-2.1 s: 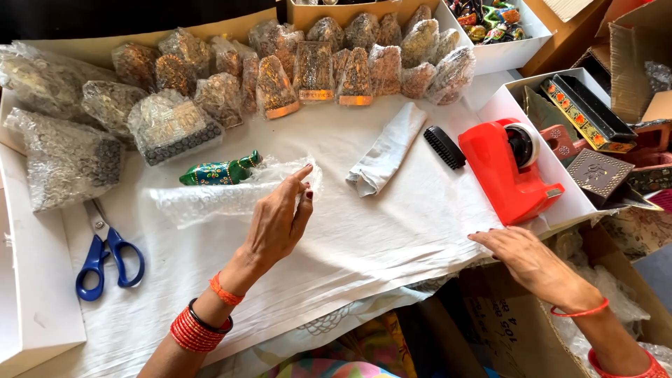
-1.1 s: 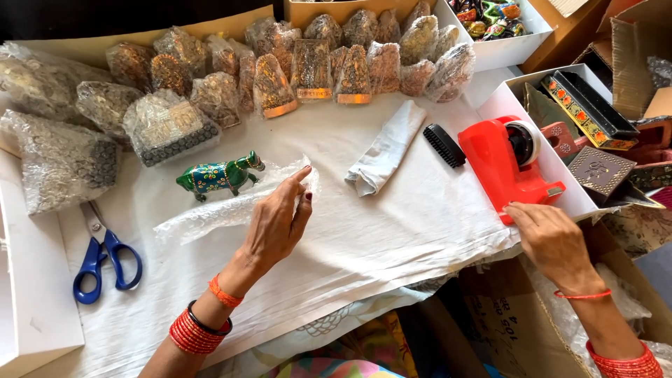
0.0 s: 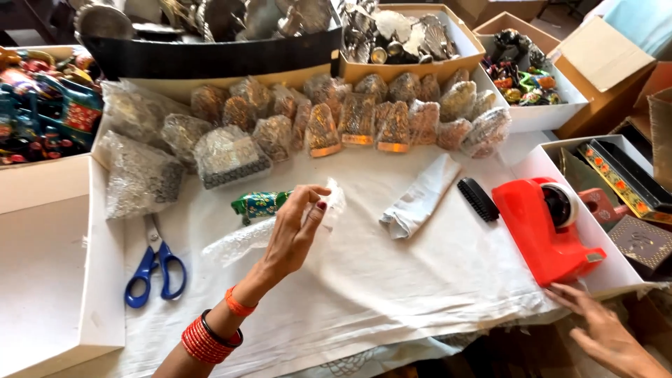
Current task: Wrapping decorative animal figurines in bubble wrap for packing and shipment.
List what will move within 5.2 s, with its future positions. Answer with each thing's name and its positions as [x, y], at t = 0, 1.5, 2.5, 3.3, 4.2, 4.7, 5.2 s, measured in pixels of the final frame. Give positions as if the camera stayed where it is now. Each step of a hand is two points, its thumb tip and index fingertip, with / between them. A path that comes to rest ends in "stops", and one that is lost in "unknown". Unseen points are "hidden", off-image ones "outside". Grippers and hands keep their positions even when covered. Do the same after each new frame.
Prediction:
green painted horse figurine: [259, 205] [325, 193] [341, 261] [341, 261] [341, 261] [337, 231] [317, 225]
clear bubble wrap sheet: [268, 229] [151, 184] [228, 185] [293, 170] [297, 214] [162, 189] [166, 178]
left hand: [325, 204]/[319, 208] [168, 177]/[185, 180] [265, 148]/[281, 148] [275, 204]/[274, 199] [260, 204]/[248, 179] [178, 200]/[108, 177] [223, 214]/[225, 169]
right hand: [577, 330]/[553, 282] [348, 186]/[336, 174] [307, 201]/[304, 188] [350, 166]/[335, 179] [373, 280]/[349, 218] [362, 225]/[353, 209] [340, 215]/[332, 192]

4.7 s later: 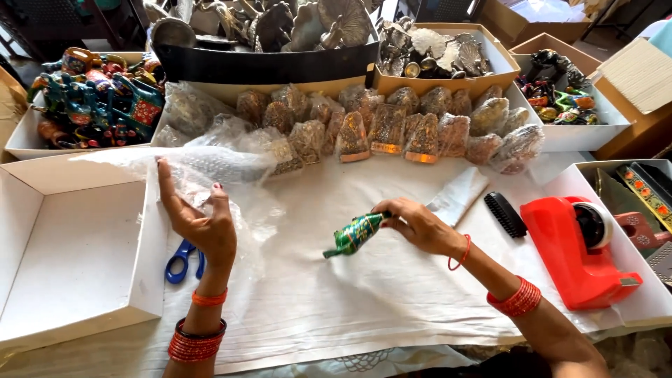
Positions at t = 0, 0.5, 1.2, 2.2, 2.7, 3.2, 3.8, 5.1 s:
green painted horse figurine: [357, 232] [338, 224] [346, 212] [352, 214] stops
clear bubble wrap sheet: [205, 178] [209, 169] [241, 204] [281, 202] [330, 181] [332, 212] [334, 210] [341, 203]
left hand: [217, 190]/[163, 164] [254, 206]/[260, 165] [287, 228]/[306, 178] [323, 247]/[356, 212] [364, 267]/[385, 259] [400, 308]/[425, 298] [390, 302]/[419, 290] [361, 233]/[357, 172]
right hand: [381, 227]/[374, 211] [361, 215]/[355, 193] [371, 214]/[367, 192] [317, 154]/[315, 131] [405, 132]/[404, 126] [387, 140]/[383, 137] [380, 132]/[374, 130] [424, 164]/[420, 138]

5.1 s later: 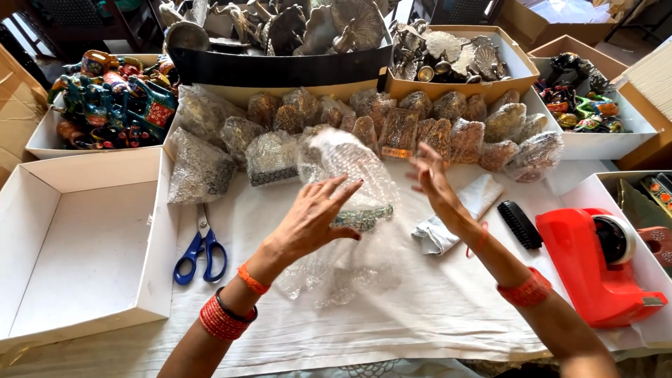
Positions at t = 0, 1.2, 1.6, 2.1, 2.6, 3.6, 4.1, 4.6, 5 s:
clear bubble wrap sheet: [341, 210] [348, 191] [349, 187] [346, 208] [349, 229] [361, 222] [350, 233] [340, 239] [343, 245]
left hand: [361, 241]/[358, 178] [294, 183]/[302, 177] [304, 188]/[302, 178] [315, 249]/[291, 206] [315, 257]/[284, 208] [361, 245]/[362, 213] [355, 234]/[366, 202] [296, 241]/[298, 189] [380, 239]/[360, 218]
right hand: [426, 172]/[424, 144] [409, 168]/[412, 160] [404, 169]/[407, 161] [425, 199]/[417, 189] [418, 218]/[414, 202] [414, 225]/[427, 200] [384, 240]/[381, 209] [384, 229]/[387, 215] [387, 229]/[389, 217]

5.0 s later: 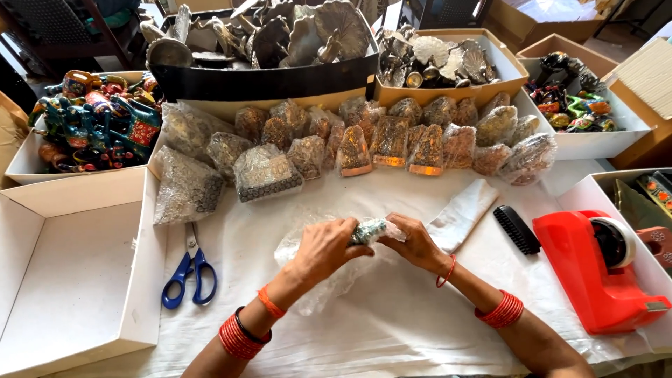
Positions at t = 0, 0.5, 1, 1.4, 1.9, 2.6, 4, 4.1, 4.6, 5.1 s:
green painted horse figurine: [362, 233] [341, 222] [337, 223] [354, 230] [360, 226] [357, 229] [355, 231] [355, 232] [347, 237] [340, 238]
clear bubble wrap sheet: [334, 257] [339, 252] [345, 240] [359, 243] [362, 242] [347, 253] stops
left hand: [371, 250]/[350, 230] [346, 248]/[341, 222] [343, 255]/[353, 222] [358, 260]/[362, 219] [361, 254]/[364, 213] [370, 261]/[365, 194] [368, 255]/[363, 192] [368, 257]/[363, 195] [357, 206]/[360, 189] [364, 211]/[374, 189]
right hand: [378, 239]/[380, 227] [388, 228]/[392, 208] [423, 231]/[421, 192] [390, 227]/[387, 228] [410, 211]/[408, 192] [391, 251]/[396, 251] [388, 238]/[394, 225] [385, 239]/[392, 225] [381, 244]/[385, 223] [379, 243]/[385, 227]

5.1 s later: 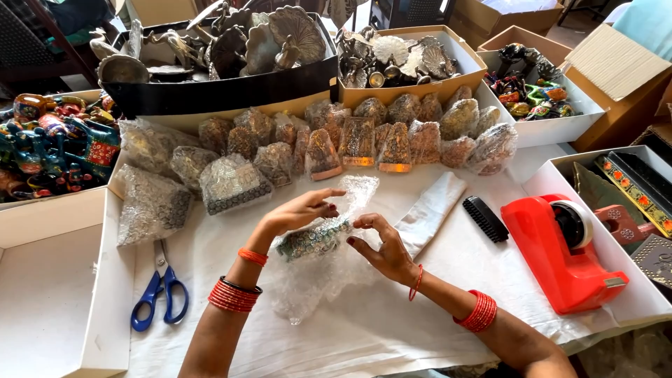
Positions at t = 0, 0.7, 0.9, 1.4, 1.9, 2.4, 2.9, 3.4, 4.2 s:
green painted horse figurine: [313, 240] [317, 238] [321, 236] [321, 238] [323, 231] [325, 232] [325, 230] [330, 228] [331, 227]
clear bubble wrap sheet: [320, 255] [318, 249] [318, 249] [321, 256] [334, 258] [333, 259] [331, 261] [313, 259] [316, 261]
left hand: [335, 212]/[345, 190] [335, 197]/[334, 193] [331, 192]/[327, 187] [341, 202]/[346, 196] [358, 235]/[354, 206] [356, 239]/[352, 212] [353, 235]/[349, 208] [343, 239]/[358, 202] [348, 239]/[330, 202]
right hand: [351, 242]/[356, 226] [349, 237]/[353, 224] [348, 239]/[353, 217] [348, 245]/[338, 227] [385, 208]/[382, 208] [368, 232]/[357, 208] [373, 247]/[378, 230] [342, 271]/[347, 253] [355, 257]/[351, 253]

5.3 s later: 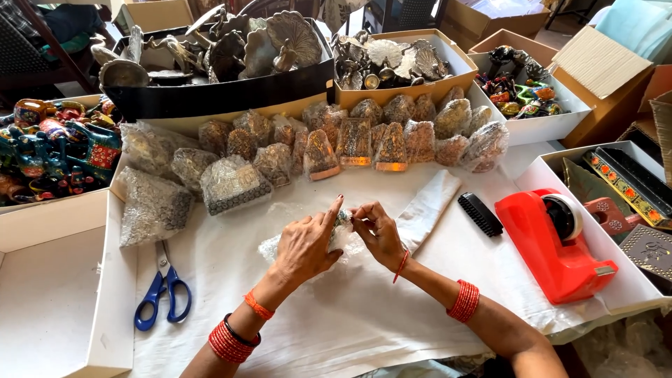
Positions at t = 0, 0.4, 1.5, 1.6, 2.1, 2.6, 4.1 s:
green painted horse figurine: [332, 227] [332, 227] [318, 223] [320, 229] [306, 216] [291, 211] [291, 206]
clear bubble wrap sheet: [315, 244] [313, 242] [305, 260] [306, 260] [312, 235] [307, 225] [305, 210]
left hand: [339, 255]/[337, 195] [337, 253]/[336, 194] [330, 245]/[322, 224] [332, 254]/[315, 224] [329, 242]/[318, 200] [307, 221]/[305, 201] [291, 205]/[275, 197]
right hand: [354, 221]/[360, 215] [351, 223]/[345, 214] [327, 268]/[331, 230] [330, 268]/[336, 229] [328, 269]/[327, 227] [352, 190]/[343, 162] [327, 214]/[337, 199]

